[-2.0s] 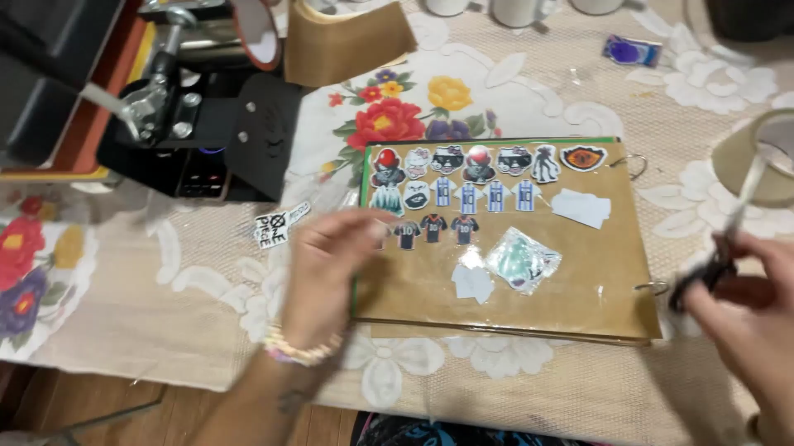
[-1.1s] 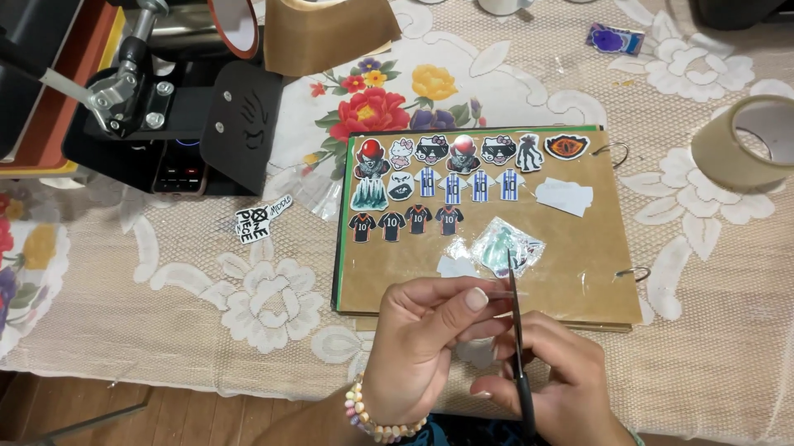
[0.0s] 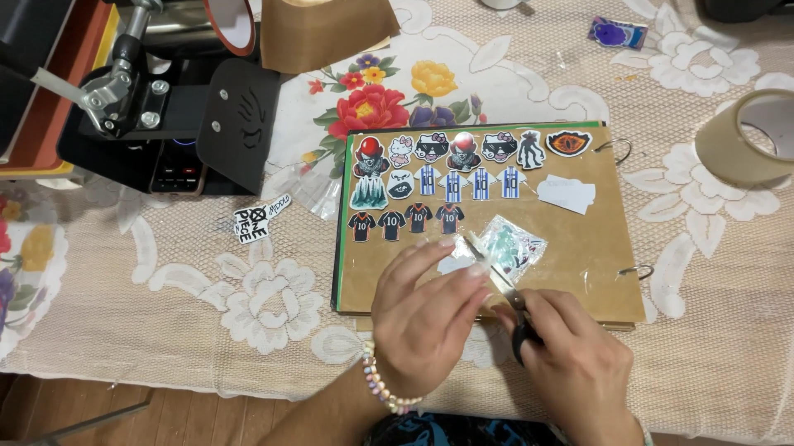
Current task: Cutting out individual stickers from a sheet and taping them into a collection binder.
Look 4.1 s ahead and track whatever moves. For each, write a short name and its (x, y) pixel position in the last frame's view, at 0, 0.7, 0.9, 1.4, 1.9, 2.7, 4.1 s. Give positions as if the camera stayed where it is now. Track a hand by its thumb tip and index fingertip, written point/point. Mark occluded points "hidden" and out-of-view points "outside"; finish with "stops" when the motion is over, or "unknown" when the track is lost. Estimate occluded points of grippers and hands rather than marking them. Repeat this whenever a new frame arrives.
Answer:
black-handled scissors: (511, 297) (723, 252) (716, 253) (716, 239) stops
rectangular red dragon sticker: (567, 193) (567, 193) (567, 193) (552, 180) (539, 203) (549, 288) (537, 252)
left hand: (488, 289)/(473, 272) (428, 235)/(429, 208) (400, 212)/(391, 179) (386, 206)/(380, 177) (444, 250)/(441, 235) (510, 424)/(510, 313) (491, 280)/(404, 191)
right hand: (523, 304)/(521, 296) (703, 291)/(736, 246) (729, 260)/(732, 231) (575, 209)/(580, 183) (572, 245)/(573, 229) (543, 347)/(547, 343) (540, 277)/(547, 251)

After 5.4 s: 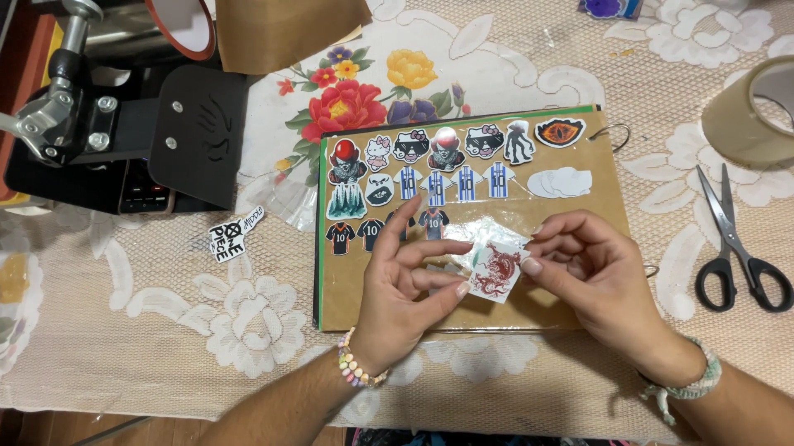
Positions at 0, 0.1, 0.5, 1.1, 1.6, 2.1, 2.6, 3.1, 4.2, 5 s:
rectangular red dragon sticker: (496, 271) (490, 274) (474, 277) (485, 265) (484, 263) (399, 273) (345, 290) (341, 285) (331, 287) (334, 287)
left hand: (467, 291)/(416, 198) (459, 285)/(397, 194) (440, 271)/(384, 188) (443, 276)/(377, 188) (449, 280)/(376, 191) (320, 332)/(209, 296) (338, 327)/(252, 292) (340, 328)/(270, 284) (340, 324)/(261, 299) (338, 322)/(272, 296)
right hand: (529, 268)/(537, 239) (521, 277)/(529, 242) (493, 301)/(501, 246) (499, 296)/(515, 242) (508, 290)/(524, 236) (414, 261)/(412, 242) (344, 276)/(351, 243) (337, 273)/(348, 241) (337, 270)/(344, 243) (334, 261)/(349, 232)

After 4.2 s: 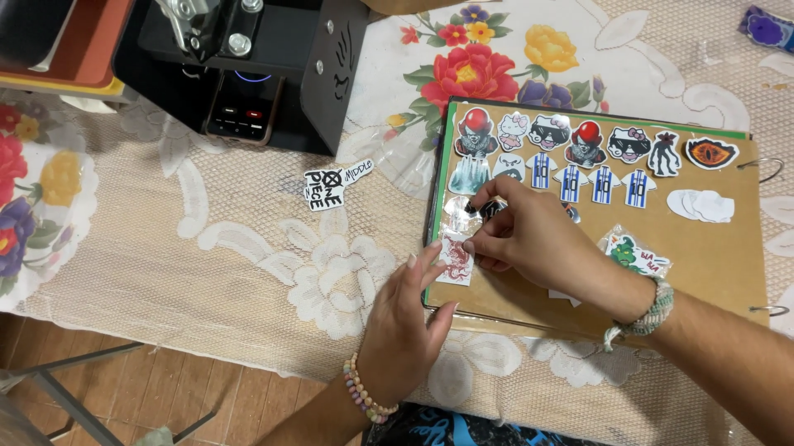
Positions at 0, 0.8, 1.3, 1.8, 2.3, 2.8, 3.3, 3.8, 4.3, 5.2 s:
black-handled scissors: hidden hidden hidden outside outside outside (745, 375) (764, 353) (748, 327) outside
strip of clear tape: hidden hidden hidden hidden hidden (674, 314) (685, 319) (697, 322) (699, 271) hidden
left hand: (456, 301)/(421, 260) (452, 298)/(426, 260) (459, 305)/(434, 262) (577, 316)/(575, 299) (583, 309)/(589, 298) (651, 319)/(660, 297) (676, 318)/(687, 304) (690, 323)/(691, 293) (696, 290)/(727, 277) (566, 238)/(573, 191)
right hand: (466, 244)/(477, 217) (456, 234)/(480, 206) (744, 184)/(776, 162) outside outside (681, 425)/(720, 374) (621, 395)/(642, 353) (635, 362)/(670, 343) (706, 338)/(687, 313) (716, 235)/(725, 194)

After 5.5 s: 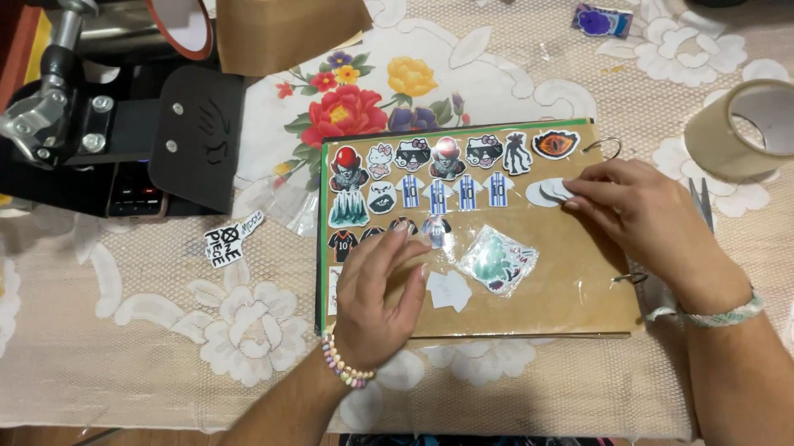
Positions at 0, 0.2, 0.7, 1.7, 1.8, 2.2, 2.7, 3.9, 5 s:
small white cartoon sticker: (557, 190) (569, 191) (508, 303) (492, 319) (493, 319) (481, 296) (457, 268) (465, 227) (465, 226)
clear packet of stickers: (499, 260) (499, 260) (499, 260) (499, 260) (499, 260) (499, 260) (499, 297) stops
left hand: (420, 266)/(398, 232) (424, 265)/(400, 230) (479, 308)/(467, 297) (475, 336)/(470, 335) (486, 325)/(458, 313) (464, 300)/(389, 236) (447, 274)/(379, 196) (484, 305)/(436, 217) (431, 259)/(420, 231)
right hand: (570, 210)/(565, 187) (584, 198)/(581, 187) (559, 328)/(529, 307) (531, 334)/(512, 324) (527, 334)/(510, 324) (499, 314)/(496, 281) (500, 302)/(489, 267) (476, 223)/(494, 189) (669, 207)/(704, 181)

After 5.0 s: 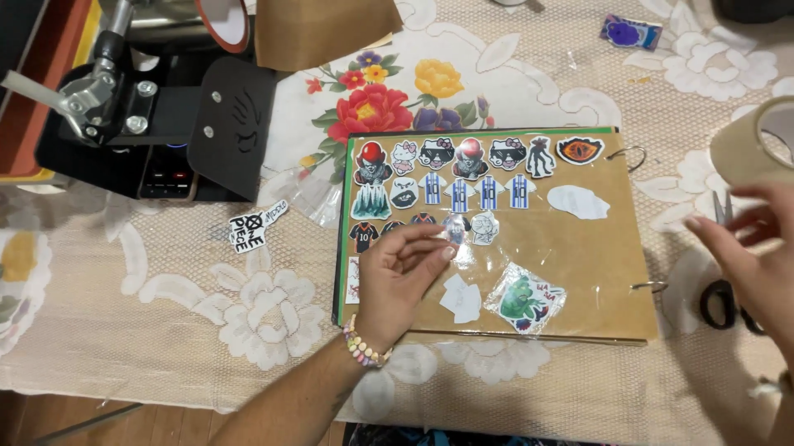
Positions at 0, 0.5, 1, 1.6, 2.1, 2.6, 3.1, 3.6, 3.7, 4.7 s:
black-handled scissors: (725, 275) (737, 266) (662, 260) (563, 255) (541, 272) (549, 265) (488, 309) (488, 316) stops
strip of clear tape: hidden hidden (497, 257) (513, 272) (494, 291) (493, 302) (461, 269) (462, 275) (463, 278) (464, 283)
left hand: (452, 257)/(442, 229) (453, 249)/(462, 231) (470, 288)/(496, 257) (477, 304)/(509, 269) (491, 293)/(487, 284) (486, 297)/(485, 293) (453, 273)/(458, 264) (457, 277)/(460, 269) (460, 281)/(459, 275) (458, 280)/(464, 276)
right hand: (692, 218)/(729, 194) (724, 305)/(748, 264) (600, 292)/(625, 259) (514, 290)/(537, 279) (502, 301)/(518, 290) (507, 312)/(526, 287) (466, 361)/(484, 328) (463, 364)/(486, 334) (462, 367)/(488, 339) (462, 369)/(492, 342)

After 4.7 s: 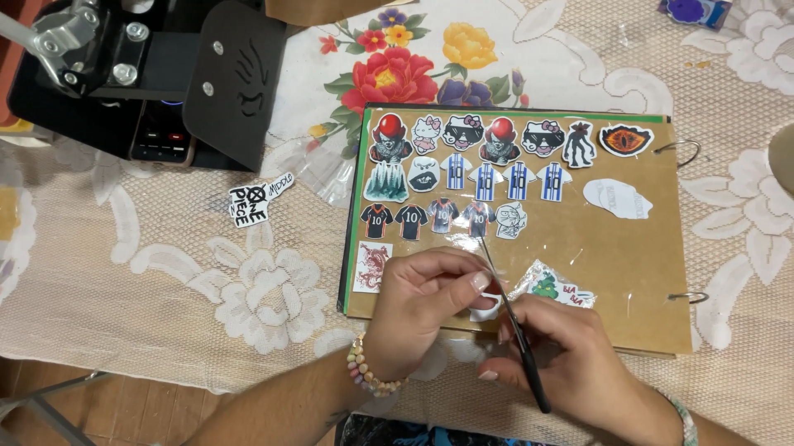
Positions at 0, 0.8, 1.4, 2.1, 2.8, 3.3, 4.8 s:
black-handled scissors: (512, 322) (524, 293) (636, 269) outside stops
white-backed die-cut sticker: (624, 199) (624, 199) (624, 199) (624, 199) (660, 200) (554, 269) (538, 318)
left hand: (484, 280)/(490, 276) (490, 289)/(483, 269) (494, 281)/(480, 271) (534, 346)/(557, 349) (532, 333)/(554, 327) (551, 337)/(558, 326) (510, 308)/(506, 277)
right hand: (478, 374)/(513, 348) (492, 327)/(517, 313) (619, 285)/(639, 230) (619, 232)/(639, 193) (653, 210)/(652, 205) (581, 282)/(545, 266) (563, 316)/(521, 276)

